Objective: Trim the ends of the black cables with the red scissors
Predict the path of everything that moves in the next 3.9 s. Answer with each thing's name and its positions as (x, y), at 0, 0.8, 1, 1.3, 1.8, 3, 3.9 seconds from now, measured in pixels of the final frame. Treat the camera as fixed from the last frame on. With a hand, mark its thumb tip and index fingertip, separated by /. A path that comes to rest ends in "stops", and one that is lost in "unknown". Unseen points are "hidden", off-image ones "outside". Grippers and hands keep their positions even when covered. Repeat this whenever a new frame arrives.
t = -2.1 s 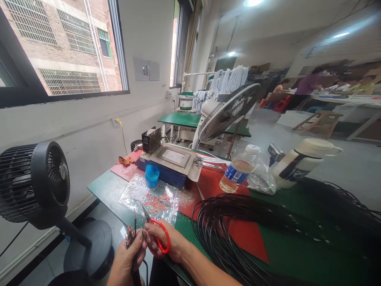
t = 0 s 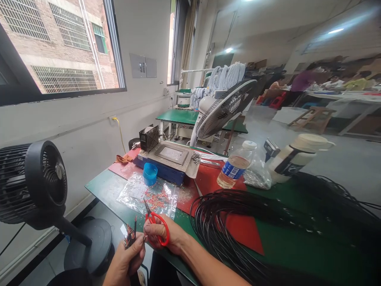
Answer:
red-handled scissors: (154, 220) (154, 218) (154, 217) (153, 218) (151, 224) (154, 218) (137, 248)
bunch of black cables: (130, 241) (130, 240) (129, 239) (128, 239) (128, 239) (128, 240) (122, 241)
left hand: (142, 233)/(142, 254) (141, 230)/(142, 248) (139, 228)/(141, 243) (140, 227)/(141, 239) (137, 227)/(139, 241) (140, 229)/(141, 244) (132, 229)/(139, 226)
right hand: (145, 228)/(148, 234) (145, 228)/(146, 231) (146, 223)/(148, 228) (145, 226)/(150, 232) (139, 238)/(146, 237) (144, 223)/(146, 228) (135, 255)/(133, 251)

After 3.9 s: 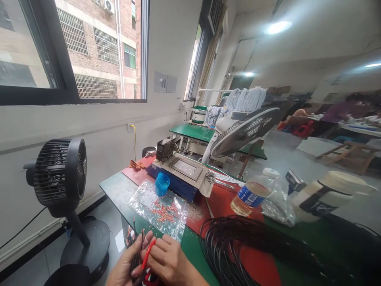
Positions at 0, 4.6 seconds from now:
red-handled scissors: (148, 254) (196, 165)
right hand: (146, 261)/(144, 257) (192, 162)/(194, 167)

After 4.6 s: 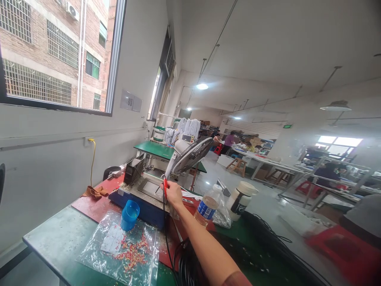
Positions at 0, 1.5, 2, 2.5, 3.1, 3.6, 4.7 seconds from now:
red-handled scissors: (166, 187) (144, 210) (209, 228) (246, 262) outside outside (153, 278)
single black cable: (166, 232) (136, 263) (174, 267) hidden hidden hidden hidden
right hand: (162, 184)/(163, 189) (140, 208)/(140, 212) (190, 219)/(188, 216) (233, 255)/(234, 253) outside outside (146, 278)/outside

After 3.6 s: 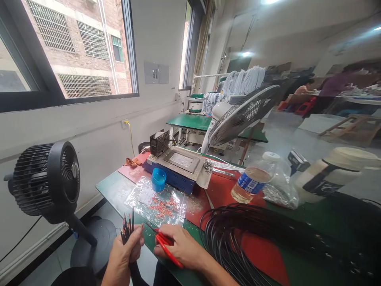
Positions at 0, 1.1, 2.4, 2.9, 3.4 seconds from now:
red-handled scissors: (164, 242) (170, 225) (161, 236) stops
bunch of black cables: (127, 238) (145, 240) (129, 241) stops
left hand: (141, 225)/(142, 232) (158, 235)/(159, 235) (141, 232)/(144, 230) stops
right hand: (156, 252)/(163, 250) (163, 223)/(164, 237) (162, 229)/(168, 237) (160, 232)/(164, 232) (161, 230)/(167, 237)

